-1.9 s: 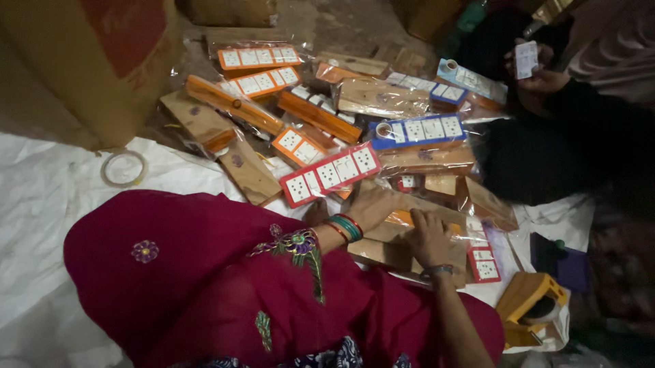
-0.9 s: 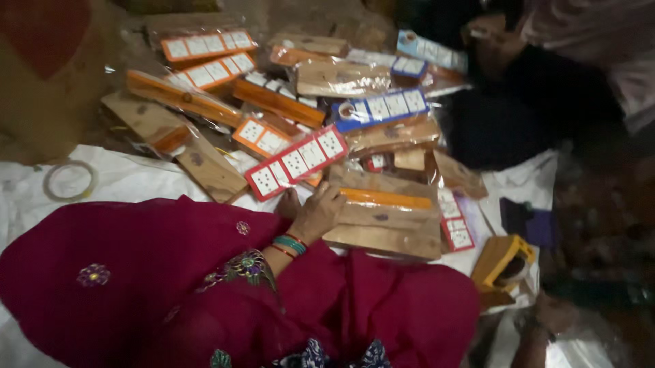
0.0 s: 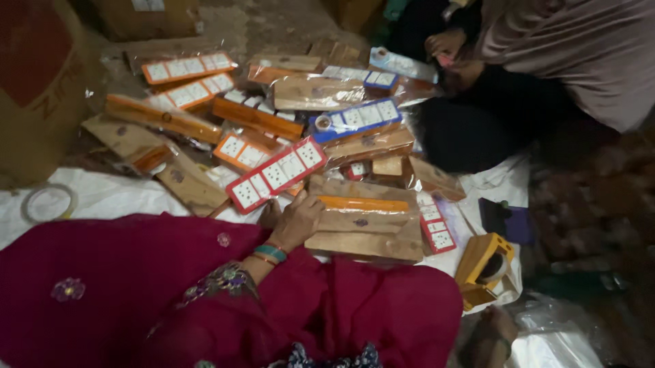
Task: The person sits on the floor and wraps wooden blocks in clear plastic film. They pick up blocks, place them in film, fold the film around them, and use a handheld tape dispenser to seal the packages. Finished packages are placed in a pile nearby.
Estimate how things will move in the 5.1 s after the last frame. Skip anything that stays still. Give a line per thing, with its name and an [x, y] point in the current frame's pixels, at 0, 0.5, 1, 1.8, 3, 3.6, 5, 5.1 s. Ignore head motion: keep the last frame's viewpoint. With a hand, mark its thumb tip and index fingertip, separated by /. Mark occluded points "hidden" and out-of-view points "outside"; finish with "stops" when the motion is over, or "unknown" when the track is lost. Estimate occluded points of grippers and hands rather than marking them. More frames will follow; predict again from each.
orange-edged wooden block in clear plastic film: [360, 213] [362, 214] [367, 213] [360, 216] [330, 216] [335, 218] [381, 183] [378, 181]
left hand: [321, 213]/[321, 209] [323, 214]/[322, 209] [325, 212]/[332, 201] [324, 218]/[322, 189] [365, 233]/[377, 199] [366, 223]/[382, 191] [376, 194]/[368, 163] [374, 192]/[364, 158]
right hand: [491, 287]/[487, 289] [481, 265]/[474, 268] [338, 202]/[344, 200] [409, 239]/[408, 230] [466, 296]/[463, 300] [398, 223]/[396, 220] [393, 235]/[402, 234] [419, 230]/[426, 227]

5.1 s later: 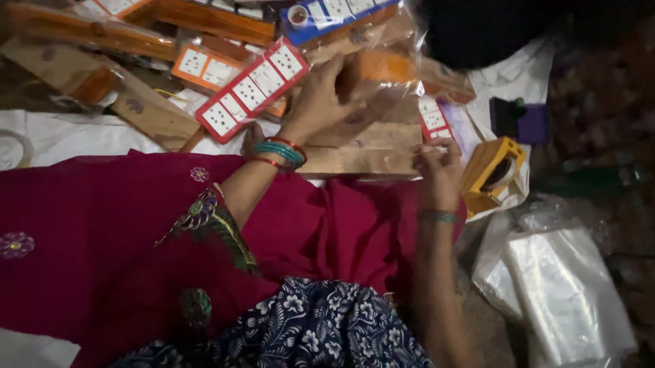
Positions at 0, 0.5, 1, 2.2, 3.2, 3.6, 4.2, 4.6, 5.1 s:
orange-edged wooden block in clear plastic film: [370, 87] [371, 97] [379, 101] [392, 110] [370, 124] [379, 108] [376, 107] [367, 116] [370, 112]
left hand: [367, 100]/[352, 58] [373, 88]/[389, 50] [401, 117]/[398, 60] [380, 90]/[386, 87] [327, 117]/[314, 73] [366, 143]/[335, 99] [368, 143]/[338, 88] [392, 76]/[373, 75] [361, 135]/[342, 83]
right hand: [420, 141]/[429, 137] [373, 110]/[379, 73] [394, 113]/[395, 82] [395, 86]/[396, 75] [413, 125]/[430, 95] [396, 128]/[400, 103] [400, 126]/[392, 94] [402, 127]/[389, 97] [395, 126]/[388, 102]

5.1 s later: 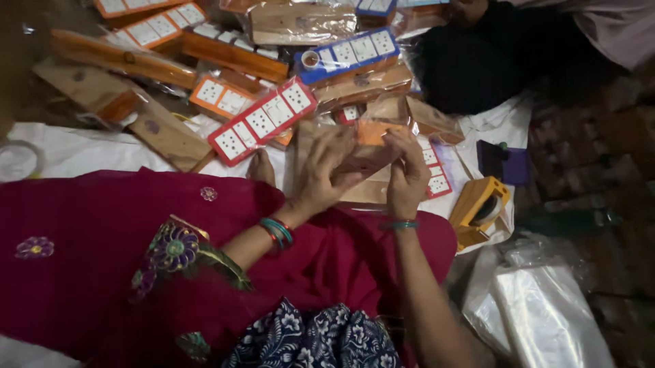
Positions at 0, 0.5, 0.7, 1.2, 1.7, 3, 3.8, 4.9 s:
orange-edged wooden block in clear plastic film: [372, 146] [373, 153] [368, 150] [363, 154] [369, 155] [370, 160] [375, 157] [373, 152]
left hand: [363, 166]/[349, 120] [377, 165]/[387, 132] [369, 128]/[413, 96] [366, 148]/[384, 141] [383, 142]/[381, 137] [411, 146]/[416, 118] [397, 138]/[400, 124] [392, 125]/[389, 125]
right hand: [394, 160]/[389, 139] [392, 161]/[392, 139] [392, 163]/[387, 141] [389, 160]/[386, 145] [374, 170]/[375, 155] [393, 140]/[416, 103] [397, 137]/[396, 106] [396, 134]/[401, 112]

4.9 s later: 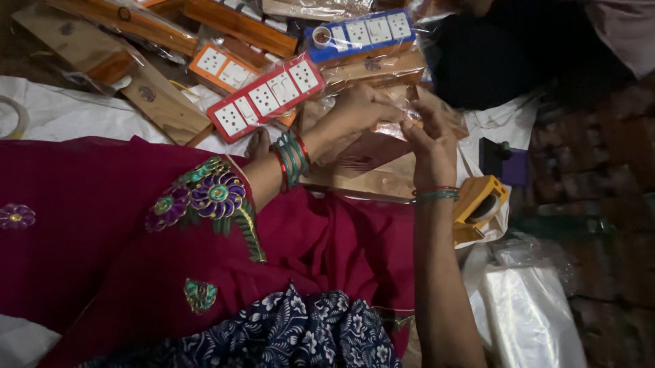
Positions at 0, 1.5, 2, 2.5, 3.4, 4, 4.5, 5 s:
orange-edged wooden block in clear plastic film: [381, 141] [394, 138] [383, 137] [388, 138] stops
left hand: [403, 114]/[400, 114] [391, 151]/[394, 138] [380, 151]/[382, 145] [387, 155]/[387, 146] [392, 152]/[400, 144] [392, 153]/[403, 145] [393, 166]/[410, 133] [385, 170]/[391, 114]
right hand: [407, 124]/[414, 102] [413, 199]/[418, 178] [479, 222]/[480, 220] [476, 241]/[468, 247] [419, 137]/[415, 136] [408, 163]/[426, 163] [439, 199]/[440, 198] [475, 212]/[473, 214]

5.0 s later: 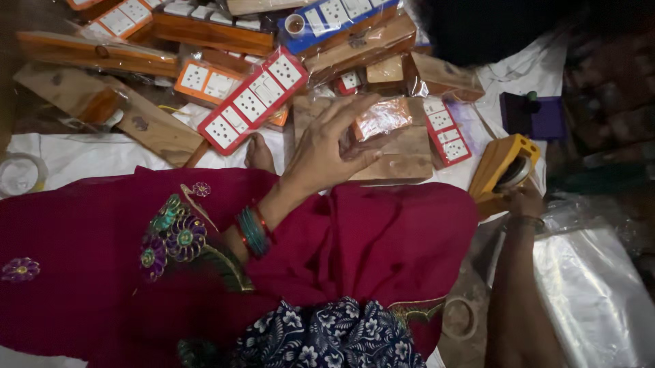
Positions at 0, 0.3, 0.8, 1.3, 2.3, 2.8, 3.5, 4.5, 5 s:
orange-edged wooden block in clear plastic film: [379, 125] [380, 124] [384, 121] [385, 121] [382, 123] [378, 125] [361, 141] [397, 162] [384, 146]
left hand: [378, 156]/[373, 94] [380, 143]/[374, 93] [383, 134]/[362, 67] [381, 130]/[373, 67] [375, 134]/[376, 106] [357, 152]/[343, 122] [323, 153]/[318, 120] [405, 144]/[386, 126] [373, 128]/[370, 119]
right hand: [505, 178]/[504, 181] [523, 185]/[516, 189] [466, 214]/[461, 216] [443, 142]/[439, 136] [356, 178]/[367, 171] [354, 181]/[358, 176] [359, 184]/[359, 180] [374, 176]/[374, 161] [347, 162]/[353, 143]

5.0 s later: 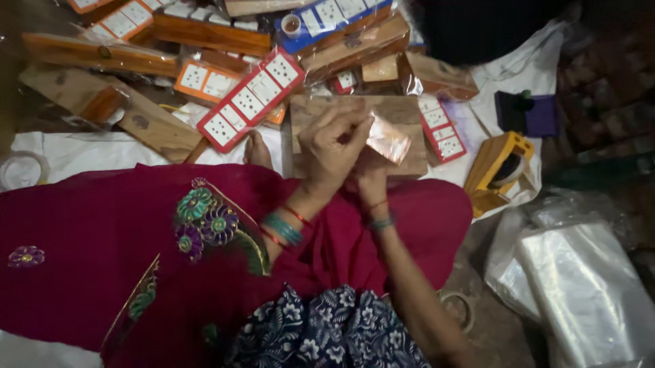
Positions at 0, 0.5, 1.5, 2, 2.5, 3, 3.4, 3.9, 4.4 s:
orange-edged wooden block in clear plastic film: [379, 141] [360, 110] [372, 121] [378, 127] [387, 143] [385, 132] [378, 125] [384, 174] [375, 155]
left hand: [366, 122]/[363, 113] [358, 120]/[350, 88] [363, 132]/[365, 104] [383, 144]/[342, 84] [379, 163]/[371, 121] [371, 152]/[380, 128] [382, 142]/[376, 85] [382, 191]/[386, 144] [375, 173]/[380, 127]
right hand: [343, 158]/[348, 139] [479, 148]/[488, 138] [499, 190]/[493, 198] [518, 162]/[515, 159] [391, 149]/[409, 139] [376, 157]/[393, 157] [513, 183]/[517, 181] [505, 173]/[507, 173] [491, 192]/[485, 200]

